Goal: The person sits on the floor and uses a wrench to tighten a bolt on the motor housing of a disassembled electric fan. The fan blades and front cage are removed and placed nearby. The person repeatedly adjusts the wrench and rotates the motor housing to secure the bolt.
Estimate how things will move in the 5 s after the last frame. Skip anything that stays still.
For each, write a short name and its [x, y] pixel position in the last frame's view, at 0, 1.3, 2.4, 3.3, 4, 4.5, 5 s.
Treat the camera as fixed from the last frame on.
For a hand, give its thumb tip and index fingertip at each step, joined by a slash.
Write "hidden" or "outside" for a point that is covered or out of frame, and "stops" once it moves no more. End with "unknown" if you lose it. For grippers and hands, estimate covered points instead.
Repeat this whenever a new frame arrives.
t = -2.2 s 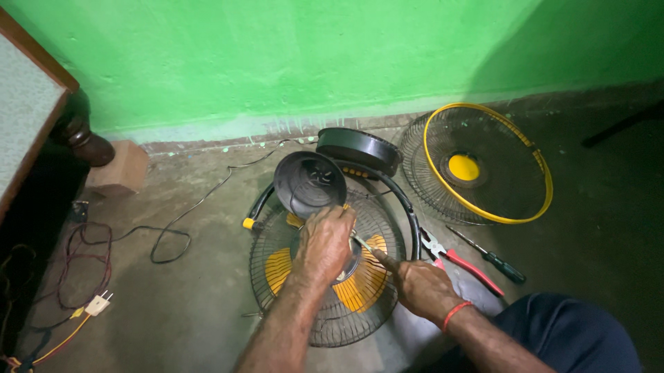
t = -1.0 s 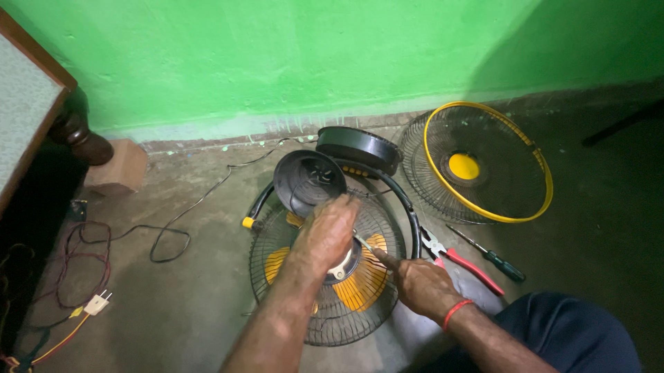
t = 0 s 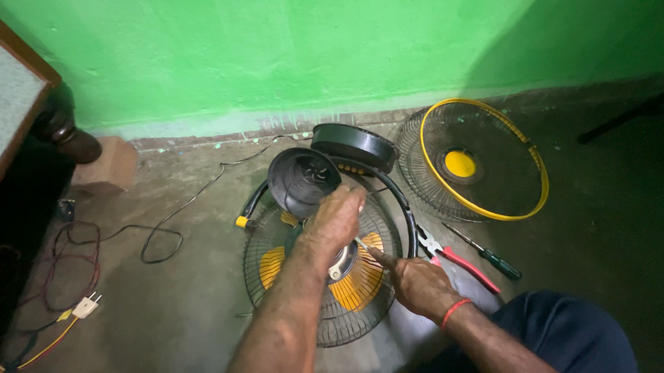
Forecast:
silver wrench: [376, 253] [382, 250] [384, 240] [380, 251] [360, 269] [349, 273] [348, 273]
left hand: [349, 214]/[365, 199] [350, 213]/[363, 204] [350, 217]/[361, 203] [345, 213]/[357, 203] [351, 212]/[353, 206] [350, 212]/[353, 208] [351, 213]/[350, 212]
right hand: [397, 273]/[374, 248] [391, 273]/[377, 247] [417, 251]/[381, 235] [407, 268]/[387, 246] [367, 296]/[365, 269] [351, 290]/[346, 291] [349, 290]/[343, 290]

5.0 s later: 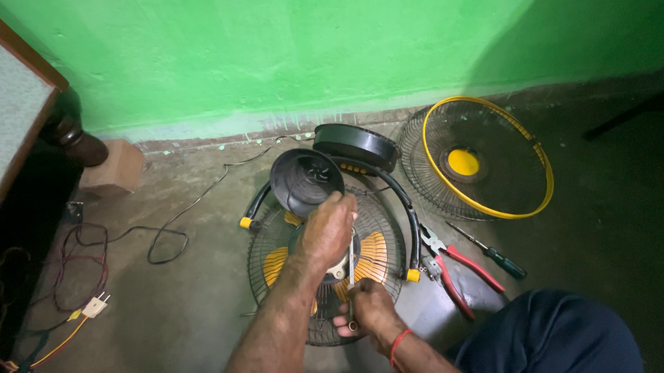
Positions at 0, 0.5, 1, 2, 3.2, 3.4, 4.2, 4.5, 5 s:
silver wrench: [352, 274] [353, 272] [357, 272] [359, 274] [360, 273] [361, 273] [363, 274] stops
left hand: [353, 214]/[353, 212] [343, 222]/[354, 201] [336, 221]/[348, 205] [342, 223]/[348, 209] stops
right hand: [352, 291]/[346, 291] [353, 292]/[348, 291] [359, 287]/[355, 291] [362, 287]/[357, 292] [362, 290]/[358, 295] [364, 290]/[358, 295] [365, 289]/[359, 294] [367, 286]/[362, 287] [370, 286]/[367, 281]

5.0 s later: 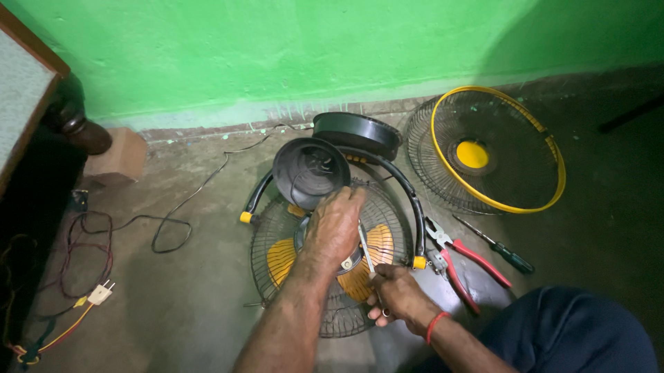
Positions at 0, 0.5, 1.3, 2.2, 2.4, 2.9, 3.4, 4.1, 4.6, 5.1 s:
silver wrench: [370, 265] [372, 266] [377, 264] [380, 258] [380, 257] [380, 258] [380, 258] [380, 259] [383, 259] [385, 254]
disassembled black and yellow fan: [329, 241] [330, 242] [332, 243] [335, 240] [335, 239] [335, 238] [335, 236] [336, 236] [340, 232] [343, 228]
left hand: [348, 212]/[359, 193] [349, 214]/[359, 192] [350, 214]/[359, 193] [351, 205]/[350, 195] [349, 199]/[346, 186] [353, 195]/[348, 187] [361, 189]/[357, 188] [364, 194]/[359, 185] stops
right hand: [374, 278]/[371, 272] [374, 278]/[371, 273] [378, 272]/[374, 281] [382, 267]/[377, 272] [384, 268]/[379, 270] [383, 268]/[381, 263] [382, 267]/[378, 267] [383, 267]/[379, 264] [385, 265]/[380, 263] [390, 263]/[384, 264]

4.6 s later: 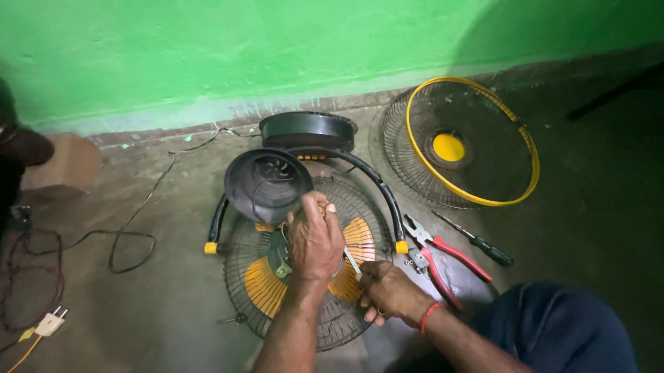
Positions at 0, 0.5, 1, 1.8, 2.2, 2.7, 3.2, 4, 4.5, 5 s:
silver wrench: [357, 269] [359, 265] [374, 248] [343, 275] [347, 272] [349, 271] [349, 269] [350, 268] [359, 265] [356, 266]
right hand: [359, 277]/[355, 272] [364, 274]/[358, 275] [383, 256]/[384, 254] [346, 284]/[339, 290] [352, 283]/[342, 287] [354, 280]/[345, 286] [355, 280]/[348, 290] [354, 278]/[349, 282] [365, 274]/[363, 277] [363, 276]/[362, 272]

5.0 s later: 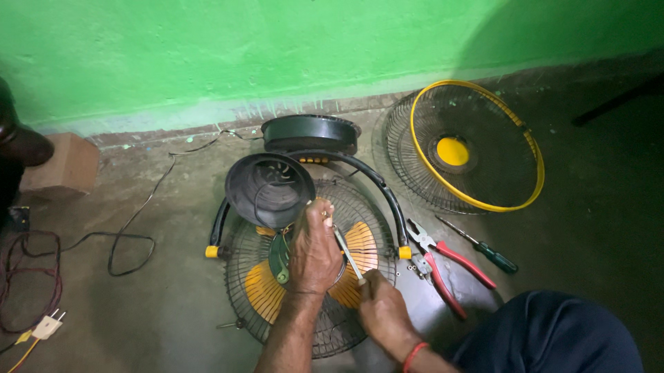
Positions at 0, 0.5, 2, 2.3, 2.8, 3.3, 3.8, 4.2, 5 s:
silver wrench: [358, 273] [352, 274] [362, 264] [367, 259] [373, 246] [358, 265] [347, 268] [351, 268] [360, 266]
right hand: [364, 283]/[364, 279] [356, 284]/[357, 282] [388, 294]/[360, 252] [397, 290]/[364, 247] [398, 266]/[365, 236] [371, 293]/[360, 256] [356, 304]/[351, 258] [375, 304]/[354, 255] [388, 303]/[365, 251]

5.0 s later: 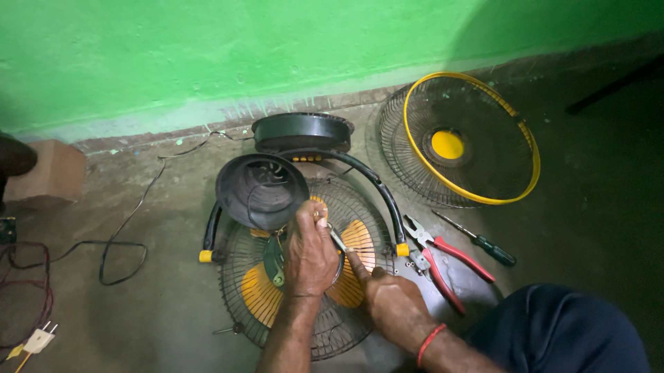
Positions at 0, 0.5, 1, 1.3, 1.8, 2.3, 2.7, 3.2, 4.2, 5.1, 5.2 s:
silver wrench: [355, 265] [346, 268] [348, 268] [348, 268] [349, 269] [349, 268] [350, 266] [351, 265] [366, 259] [339, 273] [336, 274]
right hand: [384, 302]/[360, 250] [368, 305]/[353, 258] [369, 298]/[352, 250] [369, 298]/[354, 251] [368, 300]/[354, 252] [370, 297]/[352, 250] [373, 298]/[353, 250] [377, 298]/[352, 249] [380, 290]/[363, 250] [344, 292]/[342, 261] [337, 290]/[343, 272]

